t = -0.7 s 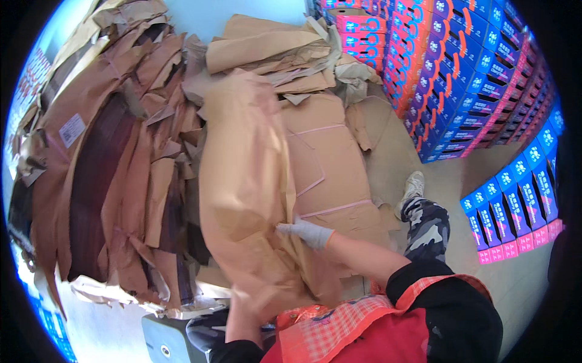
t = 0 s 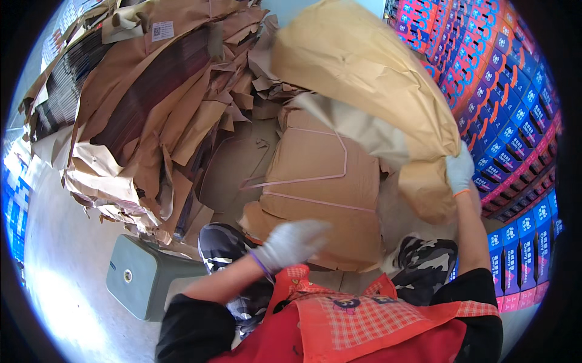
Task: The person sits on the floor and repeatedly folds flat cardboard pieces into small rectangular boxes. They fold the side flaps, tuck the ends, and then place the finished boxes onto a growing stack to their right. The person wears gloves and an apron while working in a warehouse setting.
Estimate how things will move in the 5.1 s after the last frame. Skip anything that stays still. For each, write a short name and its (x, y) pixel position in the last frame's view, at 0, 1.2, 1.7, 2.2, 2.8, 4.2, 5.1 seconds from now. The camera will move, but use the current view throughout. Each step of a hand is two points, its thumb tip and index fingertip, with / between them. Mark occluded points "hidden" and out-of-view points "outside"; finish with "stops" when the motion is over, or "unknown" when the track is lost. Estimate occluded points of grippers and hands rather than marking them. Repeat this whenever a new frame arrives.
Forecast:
loose brown wrapping paper sheet: (377, 95) (411, 135) (420, 81) outside outside outside outside
loose pink plastic strap: (344, 172) (345, 170) (225, 249) (264, 214) (247, 126) (310, 23) hidden
left hand: (321, 240)/(324, 224) (271, 189)/(257, 198) (248, 311)/(244, 325) (323, 253)/(329, 275) (252, 73)/(262, 92) outside (344, 54)/(334, 72)
right hand: (449, 155)/(452, 142) (432, 204)/(439, 203) (472, 153)/(470, 147) (429, 34)/(426, 29) outside (331, 1)/(330, 2) outside

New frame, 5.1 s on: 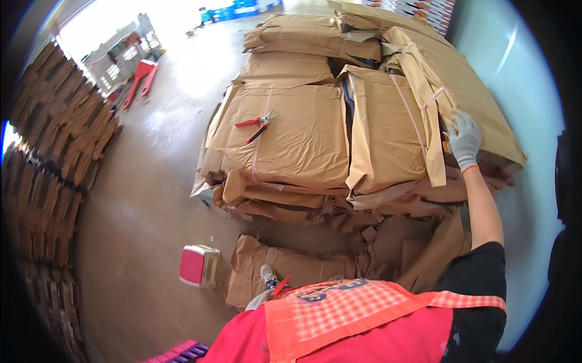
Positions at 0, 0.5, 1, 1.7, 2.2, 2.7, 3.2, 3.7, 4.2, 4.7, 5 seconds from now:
paper-wrapped bundle of flat cardboard: (455, 95) (455, 95) (455, 95) (455, 95) (454, 114) (451, 115) (416, 174) (396, 195) (368, 223) (373, 210) (329, 238)
left hand: (272, 295)/(272, 289) (229, 284)/(228, 279) (235, 269)/(236, 264) (446, 144)/(426, 112) (449, 136)/(448, 115) (408, 90)/(406, 87) (321, 120)/(324, 121) (301, 131)/(301, 143) (289, 125)/(298, 114) (281, 94)/(294, 90) (248, 111)/(263, 104)
right hand: (450, 127)/(453, 120) (382, 141)/(390, 125) (358, 152)/(377, 134) (514, 205)/(509, 201) (519, 164)/(513, 162) (515, 176)/(509, 171) (491, 290)/(493, 276) (466, 337)/(472, 325) (456, 335)/(463, 322) (426, 336)/(437, 331) outside

